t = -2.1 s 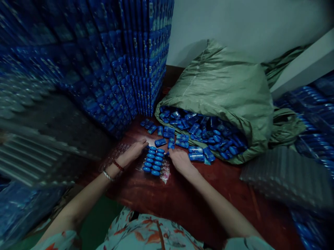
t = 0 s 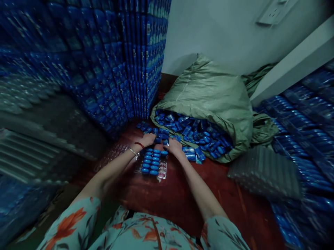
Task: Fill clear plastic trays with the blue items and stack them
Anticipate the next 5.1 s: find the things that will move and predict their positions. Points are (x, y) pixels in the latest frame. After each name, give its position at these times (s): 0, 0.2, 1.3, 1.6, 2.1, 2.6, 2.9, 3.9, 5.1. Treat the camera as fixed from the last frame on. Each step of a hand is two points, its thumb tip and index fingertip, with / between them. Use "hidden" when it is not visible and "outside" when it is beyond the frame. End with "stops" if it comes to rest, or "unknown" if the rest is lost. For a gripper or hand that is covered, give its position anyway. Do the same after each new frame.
clear plastic tray with blue items: (151, 164) (151, 164) (151, 166) (151, 164) (150, 164) (150, 164) (150, 164) (149, 169) (149, 171)
small blue packet: (156, 140) (145, 136) (140, 150) (141, 148) (137, 149) stops
small blue packet: (166, 142) (172, 145) (164, 158) (164, 157) (162, 162) stops
small blue packet: hidden hidden hidden hidden (147, 131) (137, 131) (134, 156) (135, 164) (136, 166)
small blue packet: hidden hidden hidden hidden (164, 136) (175, 142) (167, 166) (161, 165) (161, 166)
left hand: (155, 143)/(155, 139) (142, 138)/(144, 136) (138, 156)/(144, 154) (139, 156)/(145, 156) (143, 135)/(145, 134) (138, 136)/(139, 133) (132, 158)/(134, 155) (133, 169)/(140, 161) (132, 171)/(142, 162)
right hand: (164, 144)/(168, 140) (172, 148)/(172, 145) (170, 161)/(163, 159) (166, 160)/(161, 159) (167, 143)/(162, 141) (175, 144)/(174, 138) (170, 169)/(168, 165) (165, 166)/(159, 164) (163, 165)/(159, 167)

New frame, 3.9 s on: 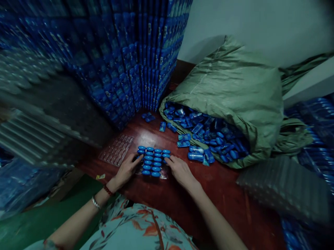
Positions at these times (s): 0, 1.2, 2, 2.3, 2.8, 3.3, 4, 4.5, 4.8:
small blue packet: (150, 119) (150, 119) (149, 122) (129, 146) (135, 164) (138, 162) stops
small blue packet: (163, 127) (163, 127) (161, 127) (180, 148) (165, 172) stops
small blue packet: hidden hidden (147, 112) (147, 112) (147, 112) (147, 112) (148, 122) (122, 171) (131, 172)
small blue packet: hidden hidden hidden hidden hidden hidden (172, 139) (183, 184) (172, 184)
left hand: (136, 162)/(144, 155) (135, 163)/(146, 156) (149, 124)/(148, 120) (128, 146)/(130, 142) (131, 169)/(139, 164) (134, 166)/(144, 160) (146, 124)/(148, 124) (122, 170)/(124, 164) (132, 179)/(133, 167)
right hand: (170, 163)/(164, 161) (167, 163)/(163, 163) (159, 132)/(160, 125) (179, 150)/(177, 145) (173, 179)/(163, 172) (174, 174)/(164, 166) (171, 139)/(171, 132) (183, 177)/(183, 171) (174, 189)/(175, 179)

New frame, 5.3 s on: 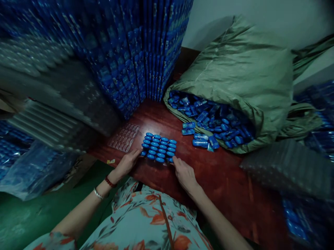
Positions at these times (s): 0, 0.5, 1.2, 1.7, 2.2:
small blue packet: hidden hidden (178, 138) (180, 143) (169, 162)
small blue packet: hidden hidden hidden (199, 151) (186, 170)
left hand: (136, 154)/(144, 150) (136, 152)/(141, 150) (143, 146)/(143, 145) (194, 146)/(195, 145) (166, 163)/(171, 159)
right hand: (175, 164)/(171, 157) (173, 157)/(171, 158) (179, 142)/(178, 133) (191, 155)/(189, 149) (191, 173)/(190, 169)

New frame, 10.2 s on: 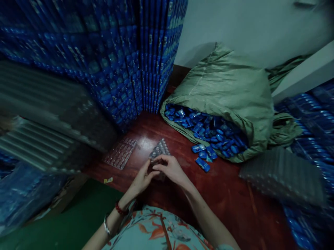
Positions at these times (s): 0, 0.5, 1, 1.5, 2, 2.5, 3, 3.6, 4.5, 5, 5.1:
bunch of nested clear trays: (159, 157) (158, 160) (159, 161) (159, 160) (136, 159) (126, 152) (138, 166) (113, 176) (120, 185) (85, 191) (84, 194)
empty clear plastic tray: hidden hidden hidden hidden (158, 141) (142, 127) stops
left hand: (157, 169)/(154, 158) (156, 171)/(154, 157) (156, 170)/(154, 157) (156, 168)/(151, 154) (128, 163)/(117, 151) unknown
right hand: (153, 166)/(151, 162) (154, 164)/(152, 161) (155, 164)/(151, 162) (156, 165)/(152, 162) (161, 151)/(158, 151) (128, 167)/(131, 166) (143, 170)/(144, 170) (145, 158)/(145, 163) (124, 182)/(122, 186) (127, 165)/(127, 165) (129, 163)/(128, 163)

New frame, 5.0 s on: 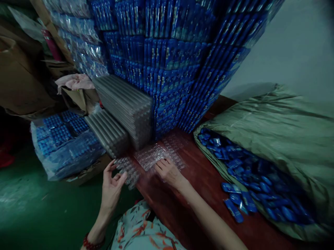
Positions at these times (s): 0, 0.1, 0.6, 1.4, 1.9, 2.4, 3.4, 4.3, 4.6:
bunch of nested clear trays: (127, 172) (126, 174) (145, 167) (157, 182) (163, 192) (166, 196) (151, 156) (153, 156) (149, 155)
empty clear plastic tray: (153, 157) (153, 157) (159, 159) stops
empty clear plastic tray: hidden hidden hidden hidden hidden hidden (194, 189) (187, 193) (187, 193)
left hand: (125, 171)/(115, 160) (124, 172)/(113, 161) (147, 178)/(136, 158) (156, 184)/(150, 161) (160, 192)/(159, 170) (162, 199)/(162, 173) (145, 155)/(138, 147) (157, 167)/(157, 157) (155, 169)/(156, 158)
right hand: (157, 168)/(156, 168) (158, 168)/(156, 167) (155, 174)/(155, 166) (156, 177)/(155, 182) (162, 185)/(161, 190) (166, 191)/(167, 196) (185, 195)/(180, 193) (188, 138)/(189, 137) (192, 137)/(191, 136)

